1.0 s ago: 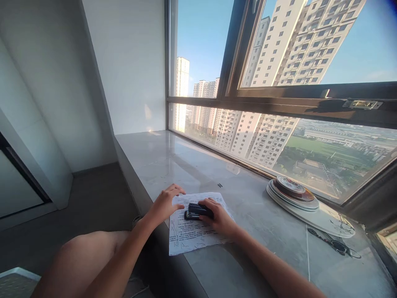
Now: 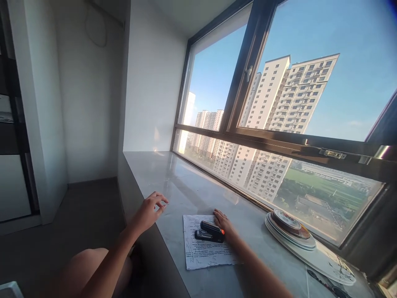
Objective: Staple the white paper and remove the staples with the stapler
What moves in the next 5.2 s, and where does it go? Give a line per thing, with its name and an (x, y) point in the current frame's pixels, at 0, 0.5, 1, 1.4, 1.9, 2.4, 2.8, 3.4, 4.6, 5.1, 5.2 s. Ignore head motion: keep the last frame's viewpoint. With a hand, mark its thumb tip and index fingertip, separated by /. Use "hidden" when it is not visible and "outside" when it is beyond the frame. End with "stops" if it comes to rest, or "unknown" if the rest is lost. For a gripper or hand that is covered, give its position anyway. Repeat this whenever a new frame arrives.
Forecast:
black stapler: (210, 233) (210, 233) (210, 233) (210, 233) (209, 225) (241, 229) (238, 229) (224, 228) (219, 227) stops
white paper with writing: (208, 243) (179, 236) (180, 236) (201, 238) stops
small strip of staples: (205, 208) (191, 205) hidden hidden hidden hidden hidden hidden hidden hidden hidden
left hand: (166, 204)/(168, 205) (166, 208)/(169, 209) (160, 216)/(158, 215) (171, 228)/(168, 229) (185, 238)/(186, 225) stops
right hand: (214, 218)/(211, 213) (189, 212)/(190, 204) (197, 215)/(198, 206) (213, 218)/(212, 212) (212, 227)/(210, 218) (243, 232)/(239, 220) (238, 232)/(233, 220) (225, 228)/(219, 221) (223, 229)/(215, 221) stops

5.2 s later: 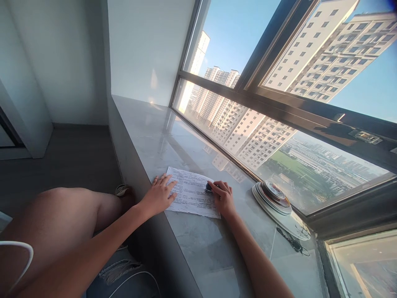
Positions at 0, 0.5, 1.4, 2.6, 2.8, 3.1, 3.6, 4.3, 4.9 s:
black stapler: (212, 188) (212, 188) (198, 188) (193, 191) (194, 191) (193, 189) (196, 188) (197, 187) (201, 191)
left hand: (176, 192)/(177, 182) (175, 192)/(176, 181) (176, 192)/(179, 183) (173, 189)/(181, 179) (172, 188)/(181, 178) (178, 183)/(180, 176) (177, 177)/(175, 175) (195, 189)/(193, 189) (184, 166)/(189, 167)
right hand: (215, 189)/(207, 182) (214, 192)/(207, 181) (200, 189)/(201, 183) (196, 194)/(195, 186) (196, 194)/(195, 187) (201, 194)/(196, 187) (201, 193)/(198, 185) (191, 196)/(185, 193) (211, 171)/(212, 172)

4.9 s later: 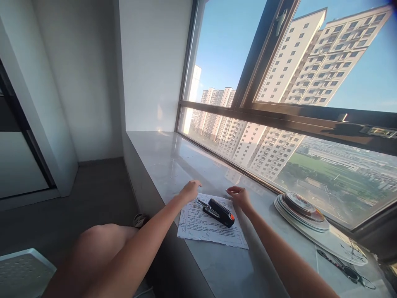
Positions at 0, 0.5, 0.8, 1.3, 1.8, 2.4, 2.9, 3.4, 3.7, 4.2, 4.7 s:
black stapler: (219, 213) (219, 213) (219, 213) (217, 210) (212, 215) (210, 216) (209, 216) (212, 219) (205, 224) (232, 216) (212, 215)
left hand: (198, 188)/(203, 188) (187, 190)/(190, 190) (182, 187)/(183, 188) (190, 194)/(190, 199) (195, 209)/(199, 201) (197, 213)/(201, 211) (197, 214)/(199, 212) (195, 220)/(199, 212) (202, 224)/(202, 216) (190, 194)/(189, 196) (175, 182)/(176, 187)
right hand: (225, 189)/(227, 191) (229, 188)/(227, 191) (228, 193)/(223, 193) (219, 213)/(218, 207) (215, 218)/(213, 209) (214, 219)/(213, 210) (214, 219)/(213, 210) (215, 224)/(213, 214) (210, 228)/(208, 219) (240, 210)/(234, 208) (232, 194)/(229, 191)

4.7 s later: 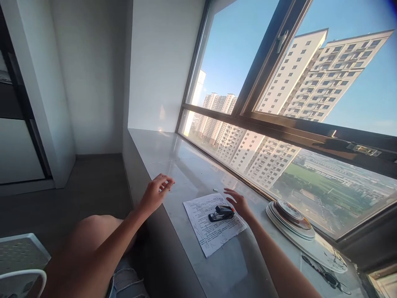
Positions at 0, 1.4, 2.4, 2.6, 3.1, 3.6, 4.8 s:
black stapler: (222, 214) (222, 214) (222, 214) (222, 214) (206, 212) (243, 215) (222, 209)
white paper with writing: (214, 222) (175, 218) (200, 219) (201, 215) stops
left hand: (174, 181)/(174, 185) (173, 181)/(173, 186) (179, 199)/(183, 199) (183, 209)/(187, 206) (182, 208)/(187, 207) (181, 208)/(184, 200) (182, 209)/(184, 201)
right hand: (227, 197)/(223, 194) (185, 193)/(181, 182) (212, 201)/(208, 193) (215, 196)/(211, 192) (209, 214)/(208, 205) (242, 218)/(238, 207) (224, 210)/(216, 203)

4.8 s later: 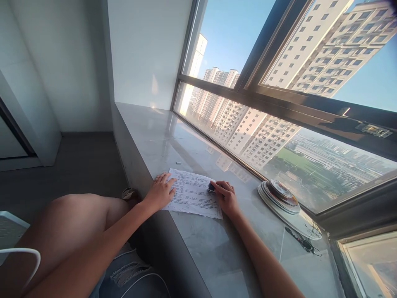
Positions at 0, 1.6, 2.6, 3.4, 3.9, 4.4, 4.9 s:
black stapler: (215, 188) (192, 189) (191, 188) (196, 187) (195, 192) stops
left hand: (174, 188)/(176, 180) (183, 184)/(187, 183) unknown
right hand: (217, 189)/(209, 182) (198, 189)/(195, 182) (199, 195)/(193, 187) (201, 192)/(198, 185) (197, 194)/(194, 184) (203, 171)/(205, 171) (198, 163)/(198, 164)

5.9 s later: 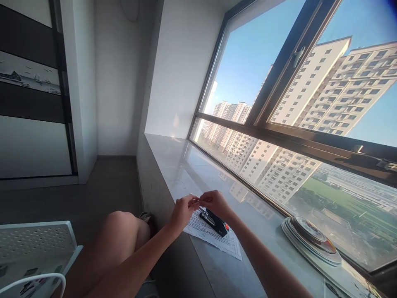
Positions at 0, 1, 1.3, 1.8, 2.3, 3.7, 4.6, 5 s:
black stapler: (214, 221) (216, 218) (216, 219) (218, 219) (224, 218) (223, 225) stops
white paper with writing: (212, 228) (212, 228) (212, 228) (212, 228) (212, 228) (212, 228) (204, 225) (218, 233)
small strip of staples: (198, 200) hidden hidden hidden hidden hidden hidden (195, 189)
left hand: (202, 201)/(202, 199) (197, 208)/(200, 210) (198, 215)/(202, 215) (200, 215)/(201, 213) (196, 216)/(202, 213) (196, 197)/(195, 196) (193, 194)/(193, 196) (188, 204)/(188, 205)
right hand: (198, 202)/(199, 204) (218, 226)/(214, 214) (218, 228)/(213, 215) (218, 227)/(214, 215) (220, 227)/(215, 215) (245, 215)/(242, 216) (199, 200)/(196, 190) (212, 207)/(210, 209)

